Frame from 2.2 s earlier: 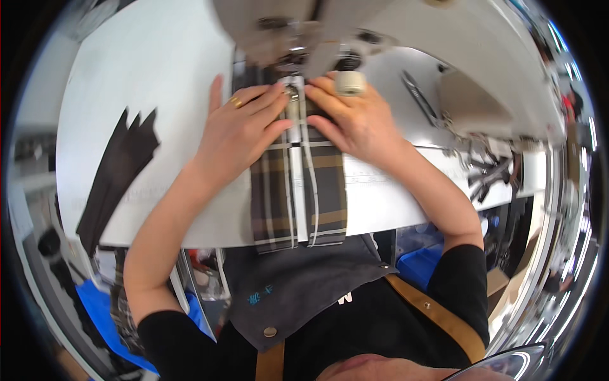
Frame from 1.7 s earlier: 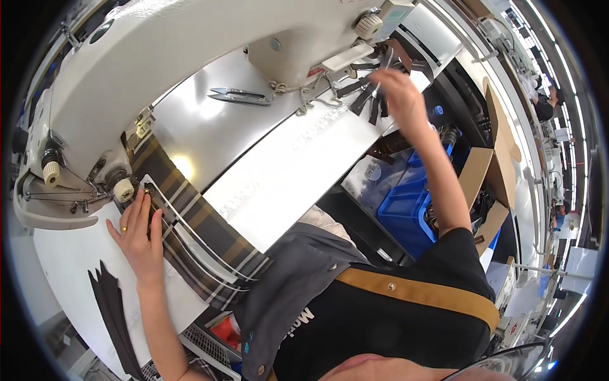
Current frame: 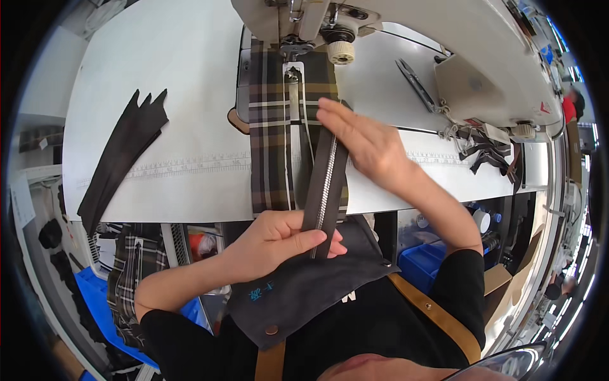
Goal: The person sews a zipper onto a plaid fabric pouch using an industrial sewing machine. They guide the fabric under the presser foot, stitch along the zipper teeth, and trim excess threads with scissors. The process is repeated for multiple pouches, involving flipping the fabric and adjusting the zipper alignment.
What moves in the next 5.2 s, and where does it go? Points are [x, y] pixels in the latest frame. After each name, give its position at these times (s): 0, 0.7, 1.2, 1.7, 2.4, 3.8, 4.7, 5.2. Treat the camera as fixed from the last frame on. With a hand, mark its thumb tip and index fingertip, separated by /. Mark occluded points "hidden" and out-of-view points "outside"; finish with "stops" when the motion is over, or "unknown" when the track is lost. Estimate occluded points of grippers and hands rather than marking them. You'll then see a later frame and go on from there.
plaid fabric panel: [285, 143] [286, 144] [295, 144] [295, 143] [298, 137] [293, 138] [311, 146] [316, 148]
brown metal-tooth zipper: [327, 177] [309, 145] [300, 143] [300, 142] [307, 142] [297, 142] stops
dark fabric strip: [124, 154] [124, 154] [124, 154] [124, 154] [124, 154] [207, 188] [252, 151] [259, 151]
left hand: [321, 237]/[336, 235] [278, 98]/[281, 82] [269, 94]/[280, 81] [269, 97]/[283, 83] [260, 110]/[281, 91] [196, 180]/[205, 151] [250, 117]/[274, 93] [269, 99]/[287, 84]
right hand: [341, 138]/[326, 110] [323, 95]/[308, 79] [308, 100]/[303, 91] [309, 99]/[301, 90] [309, 96]/[305, 86] [303, 96]/[302, 86] [303, 99]/[303, 88] [305, 102]/[302, 90]

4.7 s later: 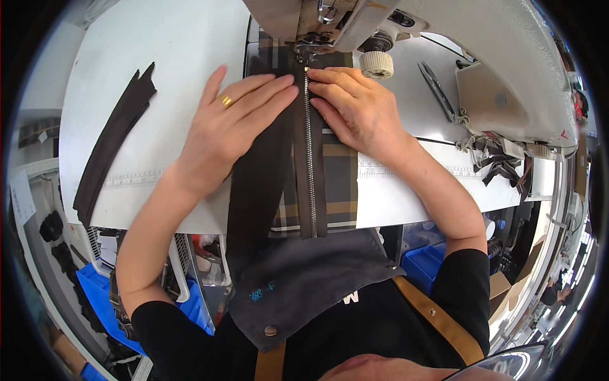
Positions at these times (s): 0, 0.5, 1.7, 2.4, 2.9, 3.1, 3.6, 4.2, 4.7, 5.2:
plaid fabric panel: [324, 152] [328, 153] [328, 153] [331, 146] [330, 142] stops
dark fabric strip: [261, 162] [268, 160] [270, 161] [274, 155] [271, 151] [271, 151] [272, 152] [277, 159] [283, 157] [270, 152]
left hand: [258, 122]/[286, 95] [279, 99]/[299, 83] [270, 101]/[299, 82] [276, 107]/[307, 77] [282, 110]/[304, 78] [287, 113]/[308, 78] [278, 109]/[306, 78] [285, 116]/[307, 80] [289, 115]/[309, 81] [282, 111]/[306, 78]
right hand: [317, 101]/[318, 88] [319, 104]/[317, 91] [319, 105]/[317, 85] [322, 98]/[322, 76] [579, 131]/[574, 126] [575, 155]/[573, 145] [358, 87]/[342, 75] [340, 104]/[344, 70] [341, 97]/[349, 71] [342, 93]/[344, 70]

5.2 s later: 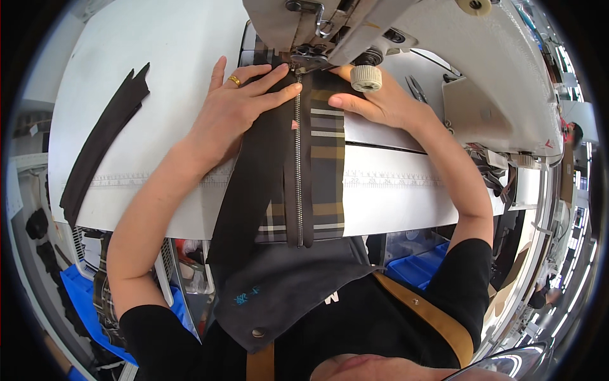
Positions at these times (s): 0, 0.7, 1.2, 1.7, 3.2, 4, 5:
plaid fabric panel: [320, 150] [320, 152] [321, 152] [321, 151] [321, 152] [325, 159] [326, 163]
brown metal-tooth zipper: [298, 152] [298, 153] [298, 153] [299, 154] [299, 157] [310, 164] [310, 166]
dark fabric strip: [257, 160] [257, 161] [257, 161] [258, 162] [267, 158] [271, 174] [273, 175]
left hand: [270, 121]/[296, 88] [274, 119]/[297, 89] [275, 120]/[297, 87] [278, 123]/[297, 88] [255, 209]/[275, 185] [276, 232]/[279, 213] [280, 234]/[284, 214]
right hand: [330, 104]/[333, 82] [344, 95]/[344, 87] [333, 87]/[340, 83] [352, 77]/[359, 77] [348, 201]/[352, 196] [313, 243]/[296, 230] [320, 243]/[297, 230]

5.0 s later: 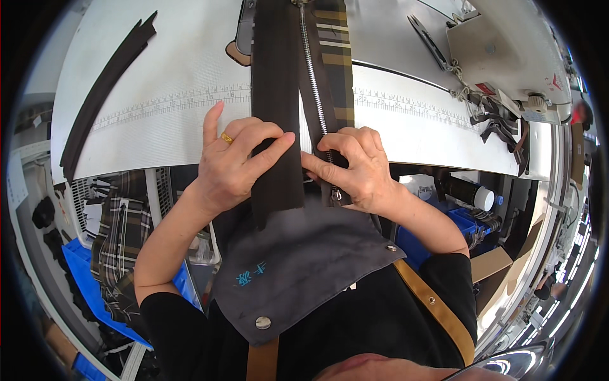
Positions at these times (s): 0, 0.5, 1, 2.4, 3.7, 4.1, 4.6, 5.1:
plaid fabric panel: [331, 84] [332, 82] [331, 86] [328, 91] [327, 76] [326, 68] [326, 62] [324, 43]
brown metal-tooth zipper: [315, 91] [315, 90] [309, 93] [301, 93] [304, 83] [303, 77] [301, 72] [301, 52]
dark fabric strip: [276, 95] [276, 94] [276, 95] [276, 100] [278, 83] [277, 77] [276, 72] [276, 59]
left hand: [282, 162]/[287, 137] [271, 161]/[286, 139] [262, 159]/[286, 135] [353, 57]/[365, 32] [282, 60]/[280, 34] [282, 49]/[280, 24] [276, 55]/[282, 29] [276, 51]/[286, 26]
right hand: [328, 177]/[301, 156] [332, 176]/[310, 159] [327, 189]/[318, 177] [312, 174]/[302, 146] [325, 175]/[303, 157] [322, 166]/[305, 144] [322, 157]/[301, 135] [313, 155]/[303, 115]

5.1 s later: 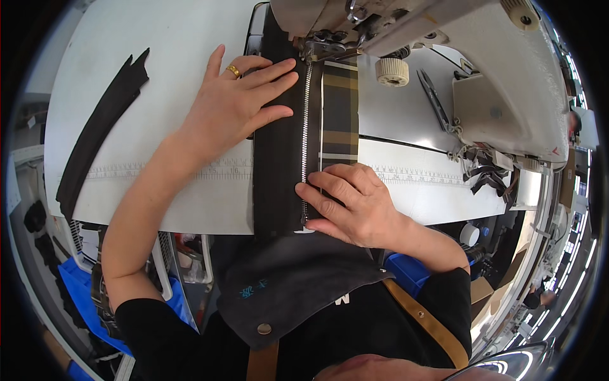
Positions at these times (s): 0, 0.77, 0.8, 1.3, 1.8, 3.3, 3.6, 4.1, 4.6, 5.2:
plaid fabric panel: [331, 107] [318, 122] [318, 119] [304, 121] [302, 119] [302, 120] [301, 120] [302, 111] [301, 104] [301, 100]
brown metal-tooth zipper: [305, 114] [308, 68] [309, 66] [308, 68] [309, 70] [309, 73] [307, 72] [309, 70] [309, 66] [309, 64]
dark fabric strip: [280, 122] [281, 70] [281, 67] [279, 51] [279, 44] [280, 51] [278, 51] [280, 46] [277, 38] [276, 33]
left hand: [279, 108]/[291, 79] [285, 112]/[296, 79] [286, 113]/[296, 81] [287, 114]/[297, 78] [280, 79]/[286, 68] [278, 105]/[296, 94] [277, 105]/[296, 94] [277, 95]/[297, 81] [281, 83]/[295, 74] [283, 79]/[297, 70]
right hand: [313, 222]/[305, 188] [313, 148]/[307, 124] [313, 144]/[307, 120] [322, 109]/[318, 86] [324, 102]/[323, 93] [335, 103]/[319, 82] [328, 106]/[310, 80] [333, 112]/[313, 89] [334, 104]/[310, 81] [336, 102]/[313, 78]

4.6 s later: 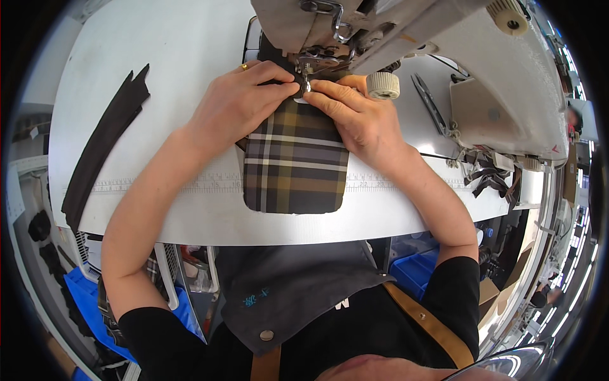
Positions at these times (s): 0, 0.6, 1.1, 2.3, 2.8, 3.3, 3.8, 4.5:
plaid fabric panel: [300, 116] [300, 112] [301, 112] [299, 114] [295, 112] [284, 105] [299, 111] [299, 109]
dark fabric strip: [273, 52] [273, 47] [273, 48] [272, 50] [271, 46] [267, 68] [262, 66] [267, 73]
left hand: [279, 97]/[292, 87] [281, 93]/[295, 83] [284, 93]/[297, 83] [283, 94]/[293, 83] [290, 78]/[288, 71] [284, 73]/[287, 69] [289, 73]/[288, 72] [289, 78]/[290, 76]
right hand: [333, 115]/[308, 94] [335, 112]/[310, 90] [334, 71]/[323, 80] [312, 95]/[307, 83] [309, 155]/[312, 134] [273, 159]/[271, 146] [303, 182]/[298, 168] [276, 192]/[262, 132]

